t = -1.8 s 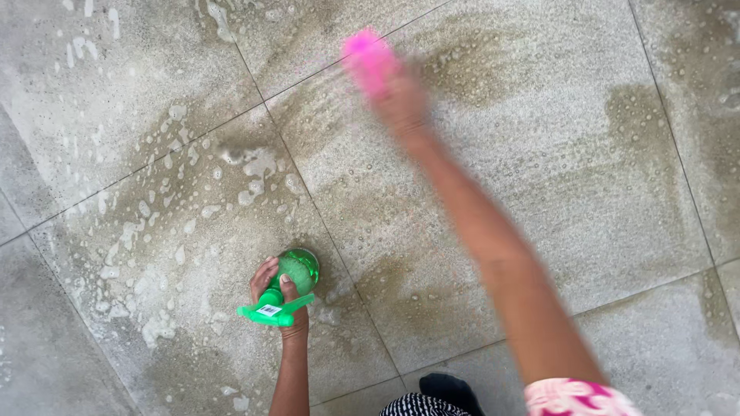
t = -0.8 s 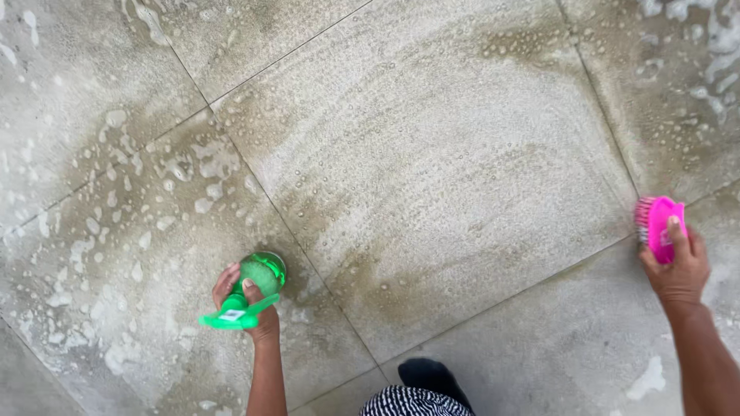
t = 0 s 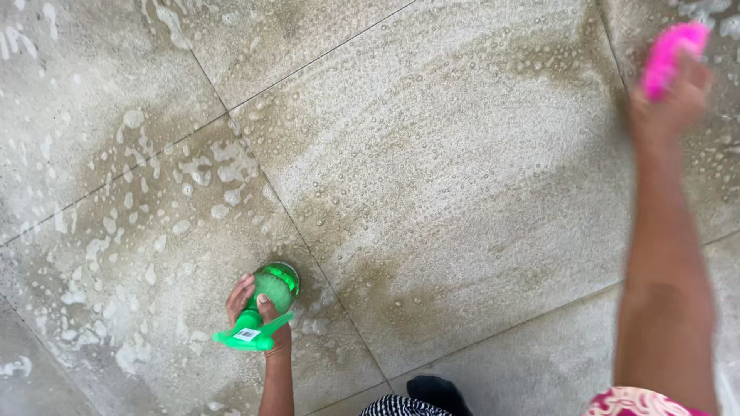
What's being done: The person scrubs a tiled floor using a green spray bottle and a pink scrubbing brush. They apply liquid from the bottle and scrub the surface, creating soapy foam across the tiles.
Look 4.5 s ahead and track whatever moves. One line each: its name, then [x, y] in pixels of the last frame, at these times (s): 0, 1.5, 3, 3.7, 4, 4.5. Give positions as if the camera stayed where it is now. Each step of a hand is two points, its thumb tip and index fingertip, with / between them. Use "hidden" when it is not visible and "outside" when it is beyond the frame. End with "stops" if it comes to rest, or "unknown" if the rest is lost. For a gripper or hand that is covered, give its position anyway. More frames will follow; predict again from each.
green spray bottle: [265, 302] [261, 318] outside outside outside outside
pink scrubbing brush: [671, 58] [349, 153] [269, 353] [305, 349] [442, 220] [221, 254]
left hand: [261, 296]/[250, 292] [261, 300]/[252, 296] [139, 412]/[132, 411] outside outside outside
right hand: [639, 80]/[664, 58] [365, 172]/[360, 144] [283, 363]/[277, 346] [324, 359]/[301, 357] [423, 224]/[433, 223] [228, 274]/[239, 255]

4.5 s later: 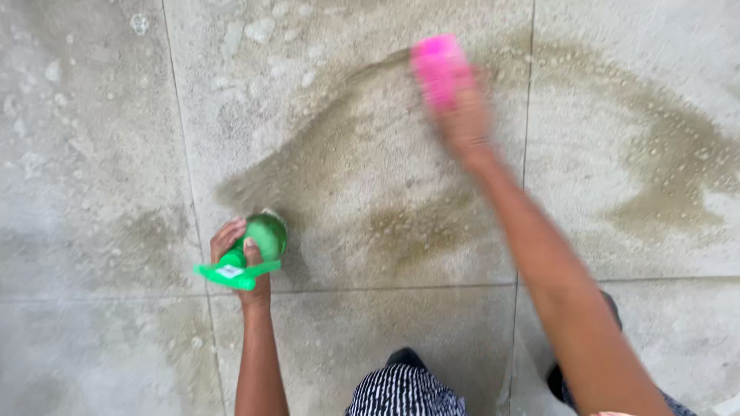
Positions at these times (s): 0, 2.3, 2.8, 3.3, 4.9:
green spray bottle: [252, 247] [255, 176] [246, 185] [233, 223] [212, 239]
pink scrubbing brush: [441, 73] [481, 32] outside [528, 50] [512, 115]
left hand: [249, 237]/[242, 231] [248, 169]/[235, 164] [243, 177]/[231, 168] [229, 212]/[219, 206] [203, 236]/[191, 233]
right hand: [440, 96]/[449, 87] [499, 61]/[497, 35] outside [517, 77]/[515, 63] [510, 151]/[521, 121]

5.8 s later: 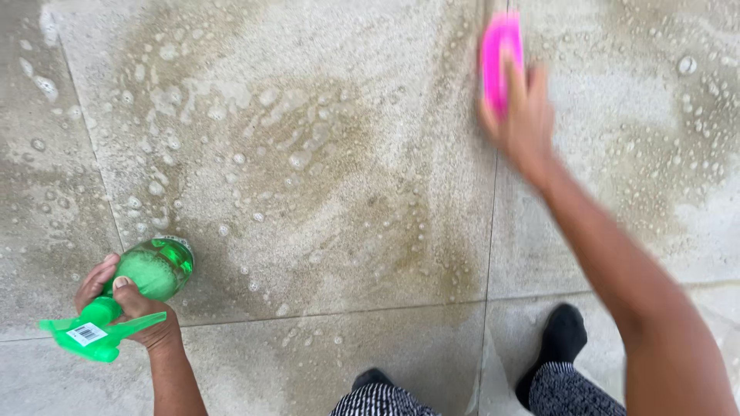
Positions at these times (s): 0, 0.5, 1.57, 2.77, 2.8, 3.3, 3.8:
green spray bottle: [133, 289] [130, 287] [155, 267] [201, 255] [191, 261] [127, 323] [121, 334]
pink scrubbing brush: [502, 61] [337, 1] outside [673, 224] [659, 216] [480, 58] [488, 41]
left hand: [121, 281]/[98, 279] [117, 276]/[101, 280] [132, 241]/[119, 240] [199, 237]/[190, 228] [192, 241]/[183, 232] [120, 309]/[105, 306] [113, 321]/[95, 320]
right hand: [487, 96]/[500, 65] [323, 12]/outside outside [633, 219]/[676, 215] [618, 217]/[661, 209] [458, 93]/[469, 59] [465, 55]/[471, 48]

